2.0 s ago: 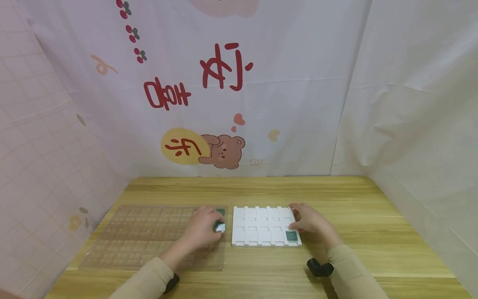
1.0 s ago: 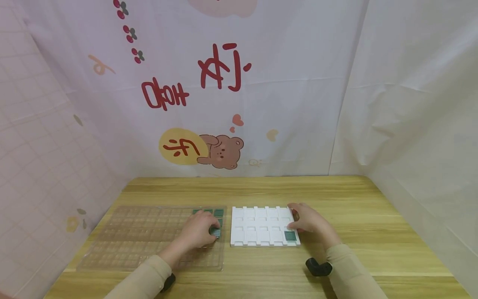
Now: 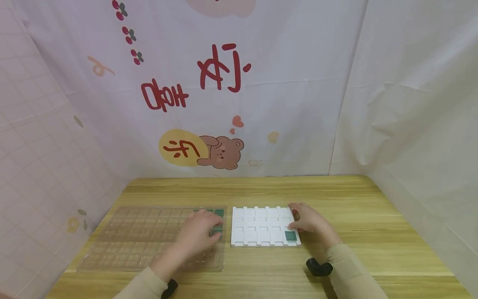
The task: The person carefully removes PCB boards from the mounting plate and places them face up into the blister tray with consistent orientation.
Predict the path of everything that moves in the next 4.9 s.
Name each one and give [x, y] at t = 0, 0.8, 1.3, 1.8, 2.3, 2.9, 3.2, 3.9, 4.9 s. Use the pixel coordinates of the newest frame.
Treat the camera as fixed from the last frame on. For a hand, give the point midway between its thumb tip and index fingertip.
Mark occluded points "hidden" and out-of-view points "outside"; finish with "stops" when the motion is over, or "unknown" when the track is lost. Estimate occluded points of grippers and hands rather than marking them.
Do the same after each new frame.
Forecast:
left hand: [222, 231] [231, 230] [239, 231] [252, 233] [272, 233] [287, 231] [290, 234] [289, 238] [286, 239]

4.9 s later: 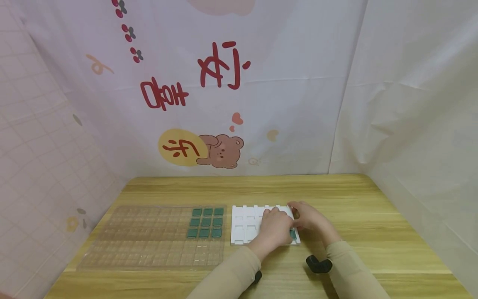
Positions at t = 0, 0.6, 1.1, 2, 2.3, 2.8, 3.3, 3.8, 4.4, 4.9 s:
small green square PCB: [292, 233] [292, 233] [292, 233] [292, 225] [293, 222] [292, 222] [290, 223] [282, 223] [266, 222] [251, 223]
left hand: [289, 239] [289, 238] [290, 238] [292, 228] [294, 224] [293, 225] [292, 225] [284, 226] [267, 226] [251, 226]

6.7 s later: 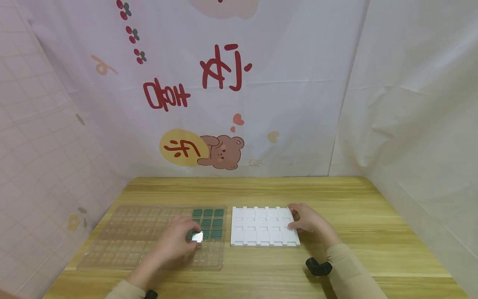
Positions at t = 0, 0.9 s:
small green square PCB: [197, 237] [188, 245]
left hand: [198, 239] [189, 248]

